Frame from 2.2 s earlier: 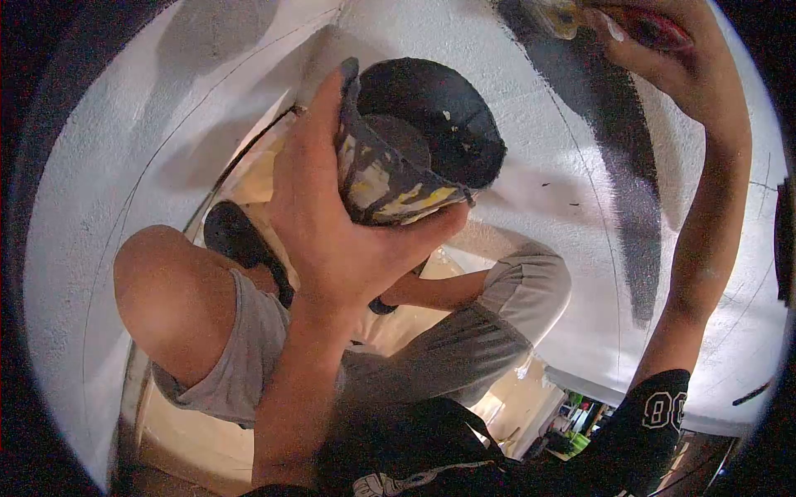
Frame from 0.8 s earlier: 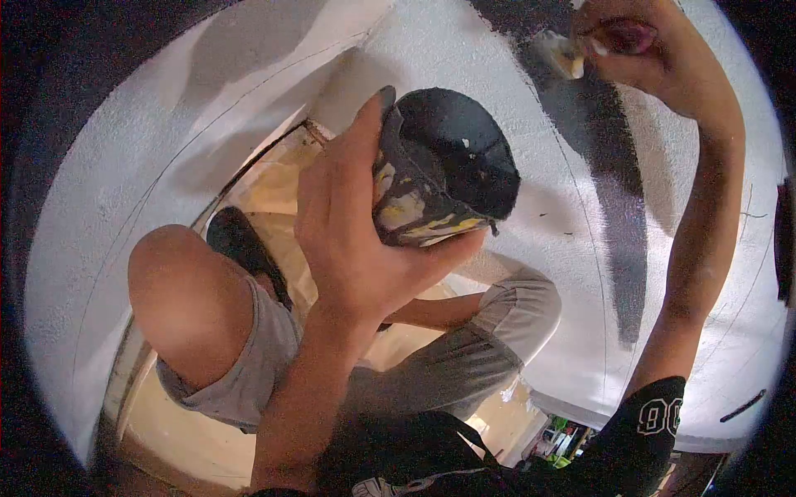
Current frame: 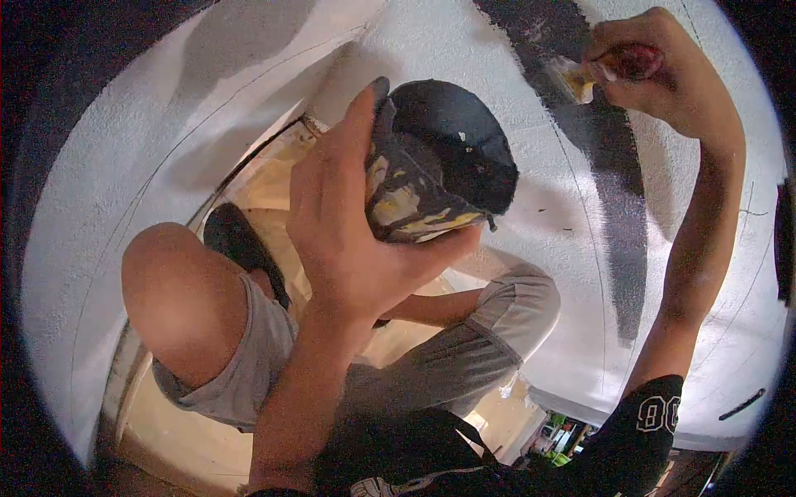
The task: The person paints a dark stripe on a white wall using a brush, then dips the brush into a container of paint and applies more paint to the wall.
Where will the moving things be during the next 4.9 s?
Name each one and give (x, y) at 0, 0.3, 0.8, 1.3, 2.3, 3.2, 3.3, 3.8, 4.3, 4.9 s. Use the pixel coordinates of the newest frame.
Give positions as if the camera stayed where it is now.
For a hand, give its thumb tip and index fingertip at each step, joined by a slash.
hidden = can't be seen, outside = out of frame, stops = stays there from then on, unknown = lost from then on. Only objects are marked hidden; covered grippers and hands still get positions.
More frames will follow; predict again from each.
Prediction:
cut plastic paint container: (440, 162) (440, 162) (439, 162) (440, 162) (416, 155) (417, 158) (419, 158) (422, 158) (421, 157) (420, 167)
paintbrush with yellow and red handle: (597, 71) (586, 42) (602, 88) (597, 40) outside outside outside (585, 46) outside outside
left hand: (459, 213)/(370, 88) (458, 213)/(371, 89) (457, 211)/(373, 88) (456, 211)/(375, 93) (442, 210)/(334, 86) (441, 211)/(338, 87) (442, 209)/(340, 87) (442, 212)/(342, 89) (443, 210)/(342, 89) (439, 227)/(324, 94)
right hand: (603, 92)/(592, 60) (583, 57)/(581, 33) (614, 100)/(604, 62) (590, 59)/(594, 43) (569, 12)/outside (555, 9)/outside (567, 20)/outside (597, 58)/(584, 20) (556, 3)/outside (564, 13)/outside

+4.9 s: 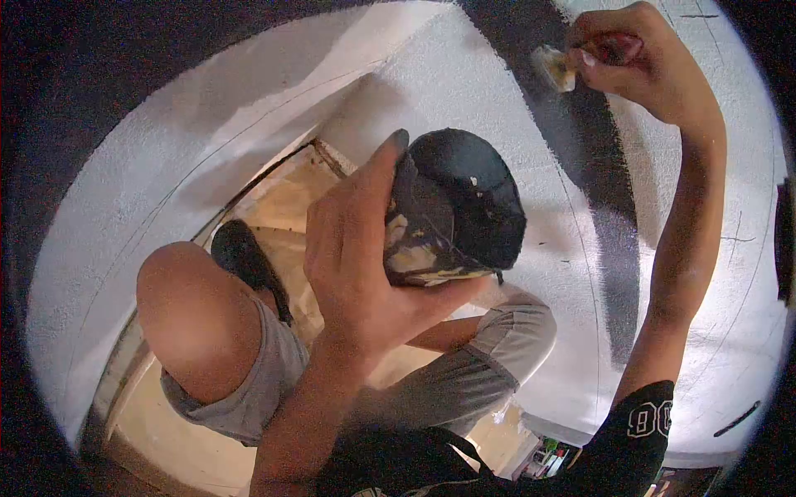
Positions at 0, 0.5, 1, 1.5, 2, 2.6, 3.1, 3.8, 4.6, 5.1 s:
cut plastic paint container: (453, 209) (433, 201) (437, 203) (442, 205) (438, 203) (444, 207) (439, 203) (411, 200) (379, 215) (374, 208)
paintbrush with yellow and red handle: (580, 60) (538, 6) (579, 70) (568, 39) (558, 18) (592, 84) outside (573, 202) (555, 183) (543, 133)
left hand: (460, 260)/(380, 139) (446, 258)/(355, 134) unknown
right hand: (579, 73)/(576, 49) (540, 25)/(536, 3) (592, 84)/(579, 54) (571, 49)/(568, 28) (566, 32)/(564, 17) (601, 94)/(591, 71) (549, 10)/outside (569, 242)/(582, 224) (524, 201)/(566, 188) (517, 161)/(556, 143)

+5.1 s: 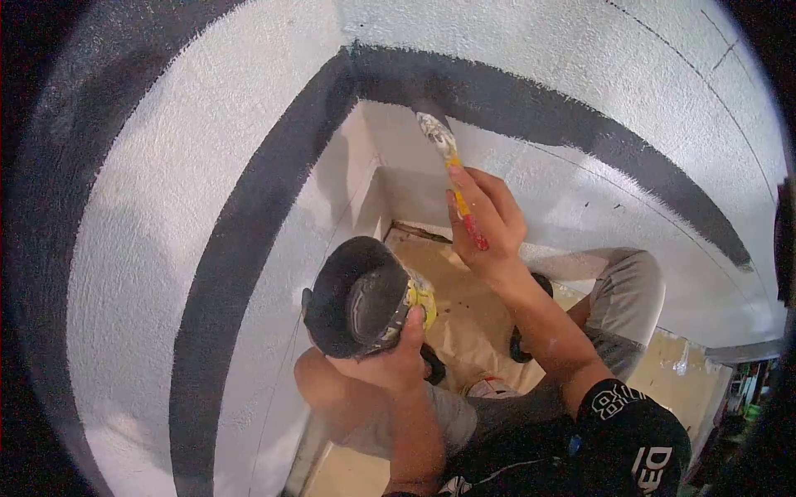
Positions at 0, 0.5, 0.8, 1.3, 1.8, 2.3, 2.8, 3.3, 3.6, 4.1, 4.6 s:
cut plastic paint container: (367, 298) (375, 296) (381, 292) (391, 298) (411, 291) (409, 290) (415, 288) (406, 287) (406, 290) (412, 291) (415, 287)
paintbrush with yellow and red handle: (450, 164) (503, 176) (537, 170) (662, 256) (652, 243) (610, 228) (610, 222) (575, 207) (629, 239) (586, 219) (611, 227)
left hand: (415, 308)/(317, 300) (423, 306)/(317, 297) (410, 291)/(325, 288) (415, 298)/(340, 291) (438, 292)/(354, 283) (429, 292)/(356, 284) (446, 293)/(360, 283) (439, 297)/(355, 280) (431, 298)/(361, 285) (433, 297)/(369, 287) (444, 294)/(363, 279)
right hand: (457, 195)/(457, 167) (503, 206)/(507, 177) (536, 208)/(549, 179) (652, 284)/(668, 271) (640, 264)/(659, 249) (604, 257)/(623, 238) (604, 251)/(619, 231) (563, 237)/(575, 214) (619, 262)/(634, 244) (580, 243)/(594, 225) (597, 263)/(613, 245)

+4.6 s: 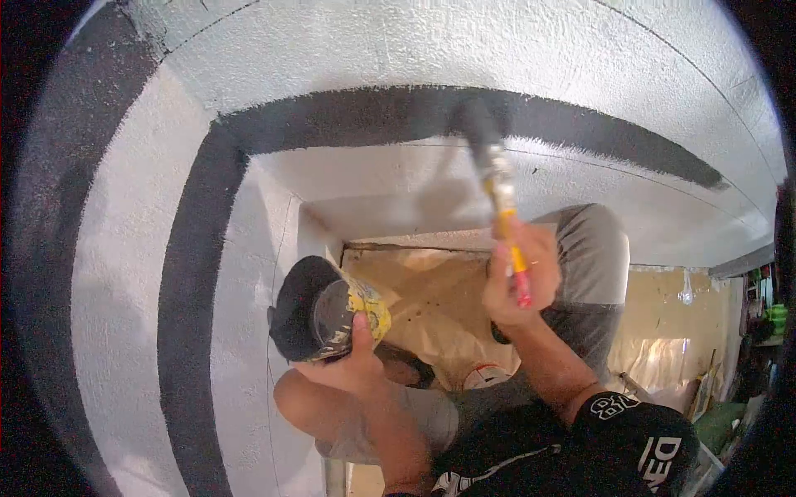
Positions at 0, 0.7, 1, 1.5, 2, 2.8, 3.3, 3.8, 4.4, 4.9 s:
paintbrush with yellow and red handle: (500, 203) (472, 193) (441, 204) (501, 200) (481, 187) (406, 198) (441, 184) (423, 181) (442, 180) (442, 194)
right hand: (497, 244)/(504, 222) (479, 226)/(488, 200) (470, 237)/(470, 210) (501, 234)/(511, 216) (482, 241)/(501, 190) (427, 221)/(412, 212) (470, 211)/(442, 194) (435, 198)/(427, 190) (459, 199)/(447, 188) (460, 216)/(454, 208)

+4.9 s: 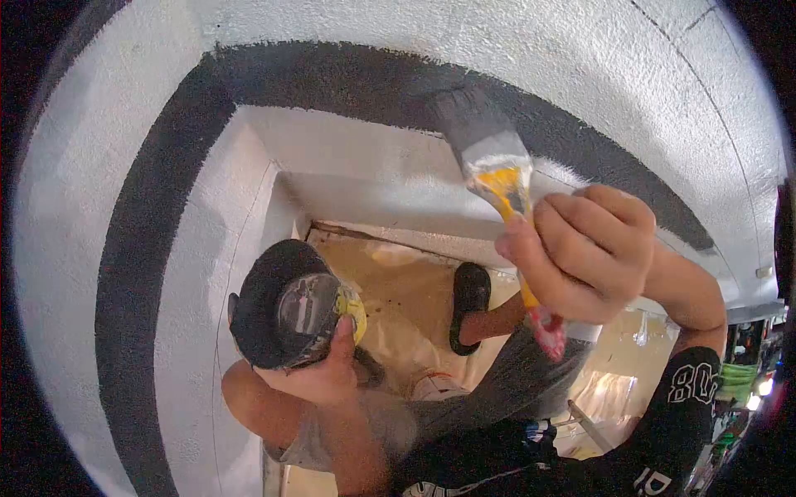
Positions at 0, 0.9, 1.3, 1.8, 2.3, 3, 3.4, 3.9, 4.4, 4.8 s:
paintbrush with yellow and red handle: (507, 209) (557, 197) (538, 192) (515, 202) (540, 196) (519, 185) (529, 184) (521, 180) (525, 178) (528, 179)
left hand: (339, 314)/(244, 307) (341, 315)/(241, 307) (338, 315)/(246, 310) (352, 319)/(242, 309) (357, 319)/(245, 309) (350, 308)/(236, 296) (356, 318)/(244, 306) (353, 319)/(249, 306) (344, 318)/(248, 311) (351, 319)/(248, 306)
right hand: (516, 238)/(529, 232) (557, 211)/(567, 202) (543, 218)/(558, 204) (525, 227)/(534, 212) (536, 214)/(548, 198) (518, 206)/(527, 188) (532, 209)/(540, 187) (523, 209)/(532, 195) (529, 204)/(538, 192) (538, 211)/(542, 195)

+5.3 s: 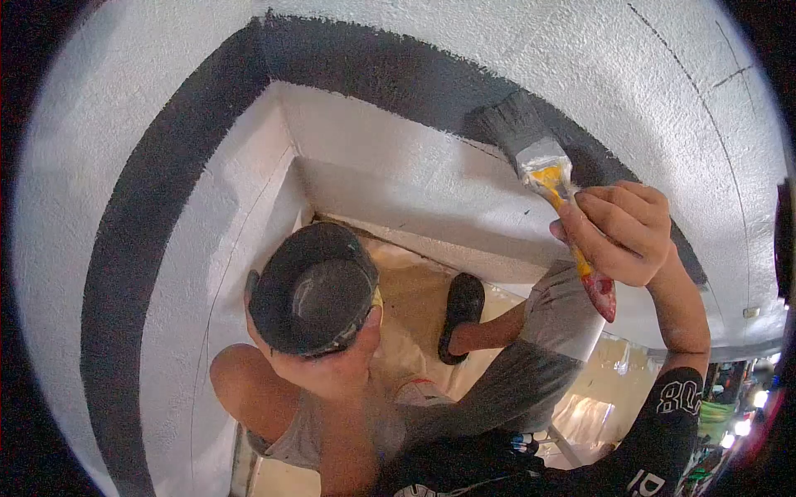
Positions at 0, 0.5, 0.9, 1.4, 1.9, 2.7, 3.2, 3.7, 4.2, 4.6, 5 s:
paintbrush with yellow and red handle: (555, 199) (557, 198) (557, 195) (562, 198) (549, 180) (531, 176) (539, 188) (540, 184) (527, 171) (495, 146) (469, 133)
left hand: (370, 308)/(263, 281) (367, 313)/(249, 286) (368, 313)/(252, 285) (371, 312)/(251, 284) (370, 316)/(248, 292) (379, 307)/(243, 277) (375, 314)/(250, 291) (377, 318)/(245, 294) (382, 321)/(245, 291) (383, 329)/(240, 291) (384, 332)/(244, 288)
right hand: (560, 229)/(570, 213) (562, 228)/(569, 214) (562, 227)/(570, 211) (565, 227)/(573, 211) (549, 207)/(556, 184) (534, 201)/(543, 181) (538, 213)/(554, 200) (536, 209)/(547, 186) (531, 195)/(533, 169) (505, 169)/(497, 142) (484, 161)/(468, 133)

